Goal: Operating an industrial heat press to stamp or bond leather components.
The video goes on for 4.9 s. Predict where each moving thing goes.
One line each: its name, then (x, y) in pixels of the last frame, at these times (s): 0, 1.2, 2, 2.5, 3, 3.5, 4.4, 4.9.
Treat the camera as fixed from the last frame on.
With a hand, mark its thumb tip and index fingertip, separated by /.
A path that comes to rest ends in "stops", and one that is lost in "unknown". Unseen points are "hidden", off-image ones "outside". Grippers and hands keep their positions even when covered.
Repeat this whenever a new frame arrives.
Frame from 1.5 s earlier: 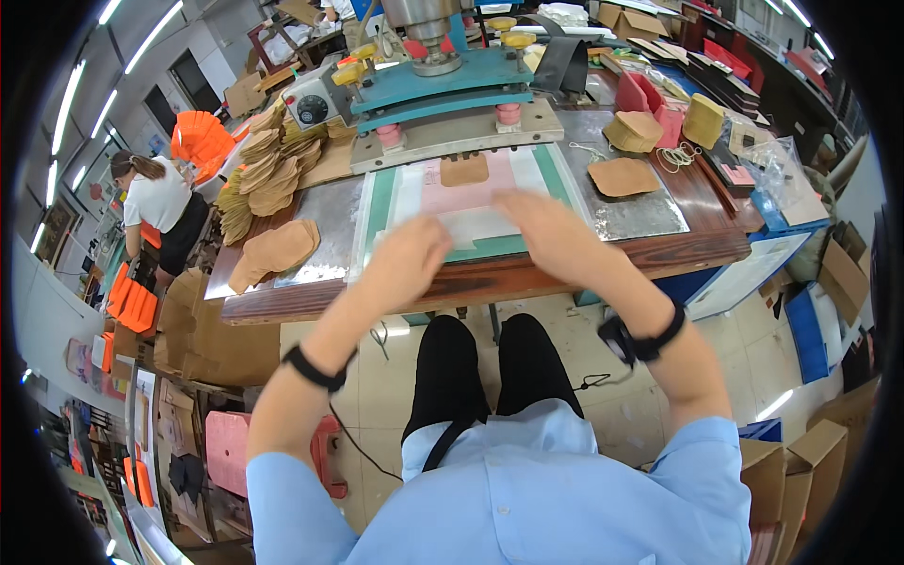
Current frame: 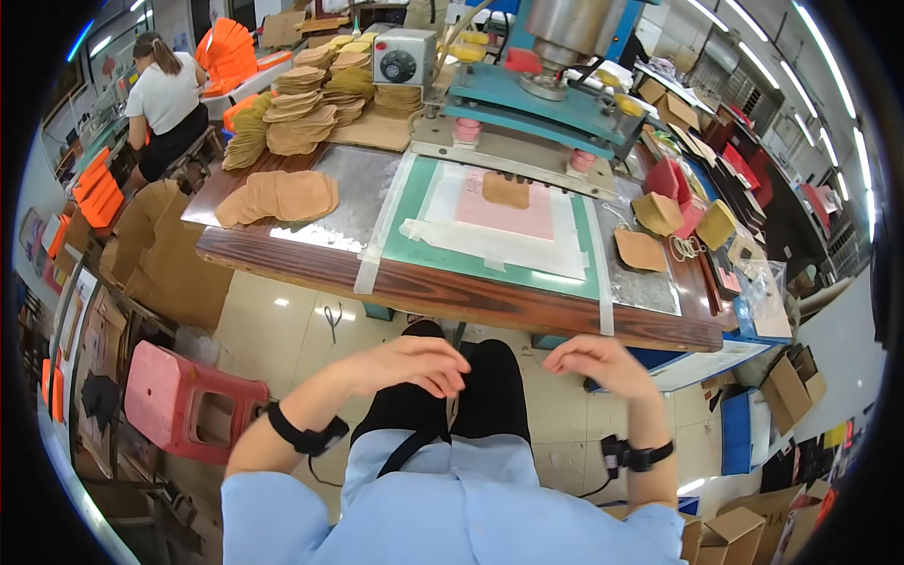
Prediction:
left hand: (448, 348)/(461, 359) (494, 227)/(489, 200) (419, 323)/(434, 332) (390, 261)/(406, 250) (384, 259)/(402, 244) (394, 259)/(412, 240) (394, 263)/(412, 243) (385, 262)/(403, 242)
right hand: (566, 357)/(552, 356) (510, 236)/(518, 207) (543, 325)/(529, 321) (572, 294)/(562, 280) (567, 290)/(553, 270) (569, 285)/(559, 266) (573, 288)/(559, 269) (560, 291)/(550, 269)

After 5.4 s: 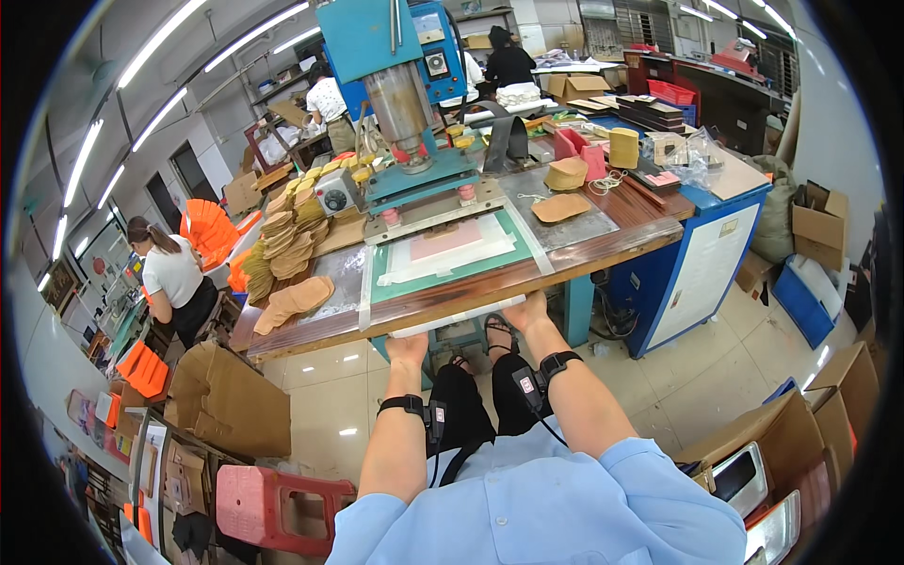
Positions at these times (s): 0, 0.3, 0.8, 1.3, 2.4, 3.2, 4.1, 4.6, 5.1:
tan leather piece: (439, 230) (439, 230) (439, 230) (439, 230) (441, 230) (324, 282) (322, 290) stops
tan leather piece: (561, 208) (561, 208) (561, 208) (561, 208) (561, 208) (545, 211) (454, 242) (440, 232) (442, 231)
right hand: (529, 277)/(513, 267) (528, 277)/(513, 266) (529, 277)/(512, 268) (529, 276)/(513, 267) (447, 256)/(443, 245) (541, 220)/(543, 212) (472, 256)/(470, 250) (461, 258)/(457, 244) (466, 248)/(460, 242)

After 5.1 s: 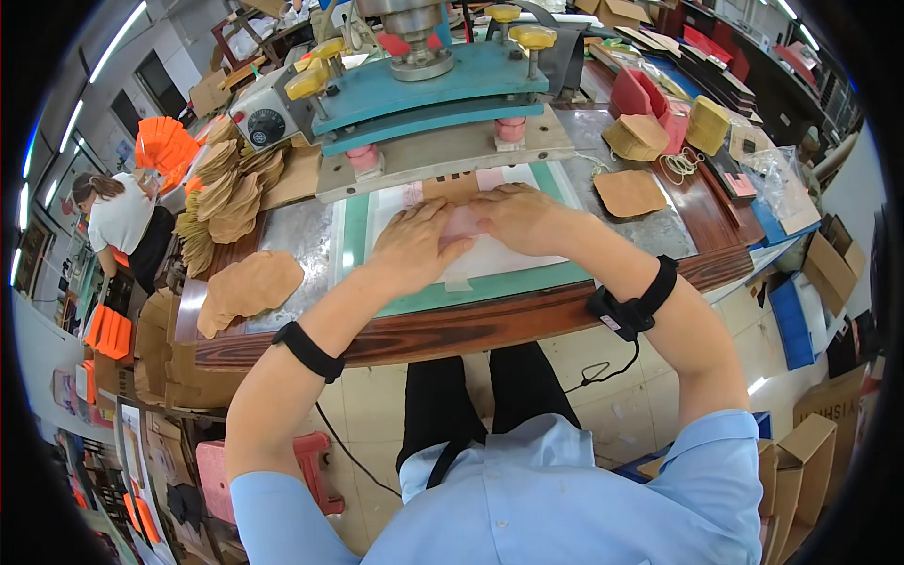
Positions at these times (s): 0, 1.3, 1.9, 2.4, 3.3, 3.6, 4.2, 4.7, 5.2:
left hand: (465, 243)/(445, 206) (442, 229)/(436, 207) (437, 227)/(432, 209) (434, 225)/(434, 207) (423, 225)/(433, 205) (434, 225)/(435, 203) (431, 223)/(432, 209) (473, 460)/(477, 449) (366, 311)/(378, 289)
right hand: (487, 225)/(476, 207) (505, 209)/(479, 200) (504, 211)/(481, 201) (503, 208)/(482, 200) (508, 207)/(481, 198) (503, 211)/(485, 202) (503, 210)/(482, 201) (556, 415)/(543, 412) (567, 265)/(545, 257)

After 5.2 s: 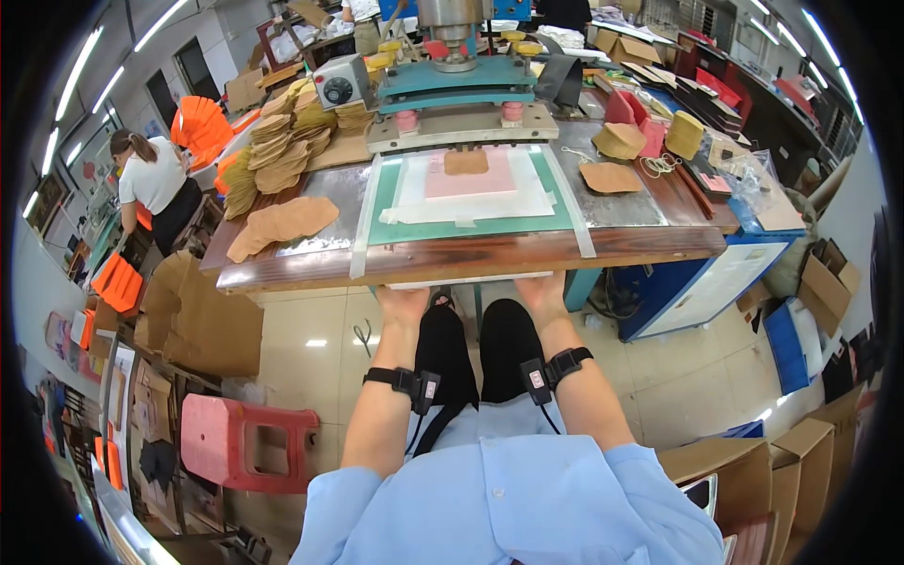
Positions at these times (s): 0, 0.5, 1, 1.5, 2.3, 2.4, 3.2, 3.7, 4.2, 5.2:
left hand: (382, 263)/(395, 245) (381, 256)/(393, 238) (379, 257)/(394, 237) (382, 256)/(395, 236) (387, 256)/(400, 234) (388, 256)/(400, 234) (387, 257)/(400, 236) (385, 259)/(397, 237) (384, 259)/(396, 237) (447, 263)/(462, 267)
right hand: (557, 242)/(539, 234) (554, 238)/(534, 223) (551, 238)/(533, 222) (549, 237)/(531, 222) (558, 236)/(537, 220) (558, 237)/(538, 221) (553, 241)/(535, 223) (551, 240)/(534, 223) (551, 240)/(534, 223) (532, 261)/(521, 261)

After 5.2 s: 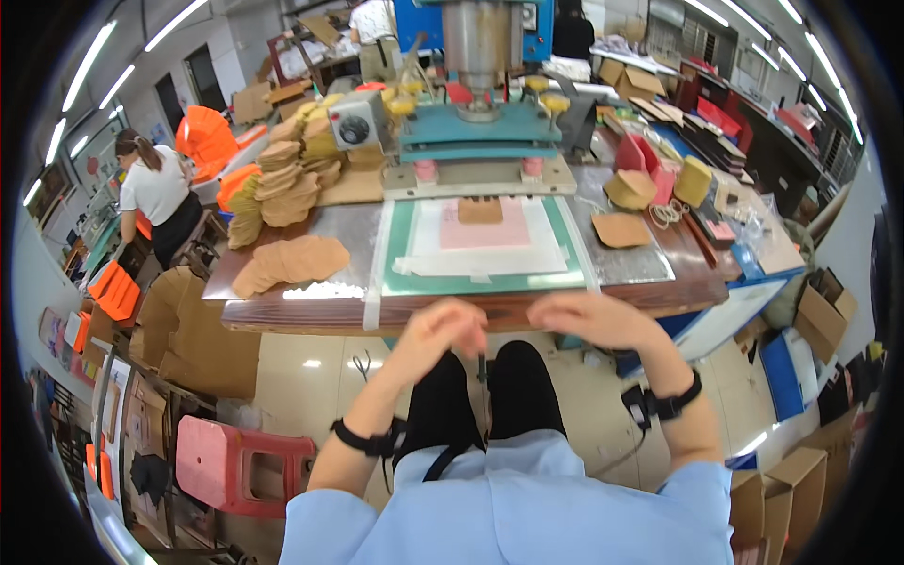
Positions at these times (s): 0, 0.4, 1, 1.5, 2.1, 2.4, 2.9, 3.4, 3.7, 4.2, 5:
tan leather piece: (480, 212) (481, 214) (396, 251) (325, 252) stops
tan leather piece: (620, 230) (620, 230) (620, 230) (617, 228) (498, 240) (501, 237) (482, 209) stops
left hand: (465, 320)/(479, 323) (459, 265)/(469, 266) (387, 243)/(385, 238) (397, 261)/(398, 246) (487, 301)/(484, 273) (501, 296)/(494, 258) (493, 251)/(476, 220) (485, 255)/(475, 223) (482, 253)/(473, 224) (475, 244)/(468, 223) (473, 243)/(464, 226)
right hand: (550, 322)/(538, 319) (480, 247)/(480, 225) (531, 272)/(526, 252) (619, 238)/(616, 232) (510, 238)/(511, 237) (527, 283)/(519, 265) (504, 247)/(491, 229) (516, 245)/(497, 224) (517, 245)/(498, 226) (519, 240)/(501, 228) (521, 235)/(505, 230)

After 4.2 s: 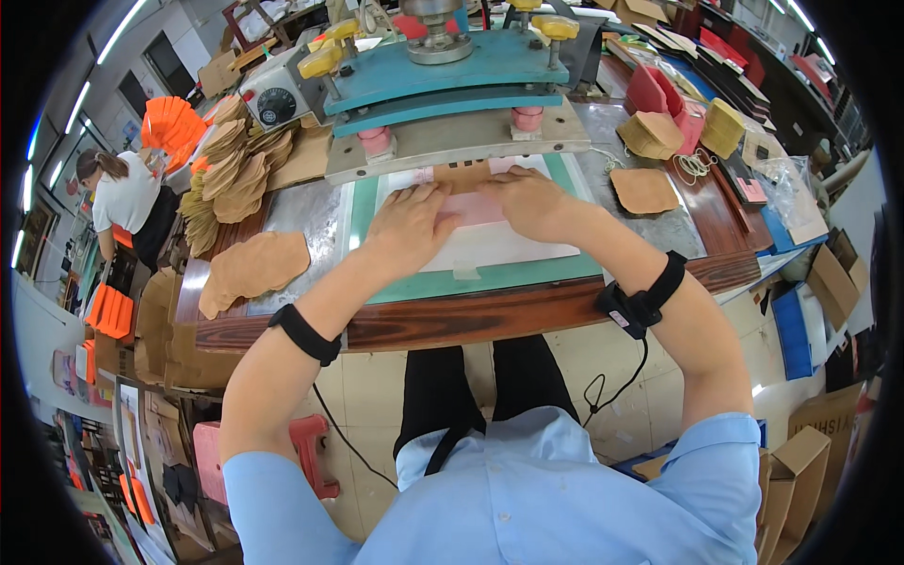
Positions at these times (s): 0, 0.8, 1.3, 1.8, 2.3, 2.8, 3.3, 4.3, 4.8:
left hand: (455, 220)/(444, 191) (452, 219)/(440, 196) (448, 216)/(439, 193) (481, 452)/(483, 441) (380, 299)/(397, 280) (378, 287)/(395, 270) (376, 284)/(391, 268) (396, 282)/(405, 259) (392, 282)/(401, 261)
right hand: (511, 206)/(487, 192) (513, 200)/(492, 193) (514, 201)/(488, 186) (573, 418)/(549, 418) (575, 264)/(554, 255) (571, 259)/(550, 246) (568, 256)/(548, 248) (574, 244)/(555, 227) (574, 240)/(554, 224)

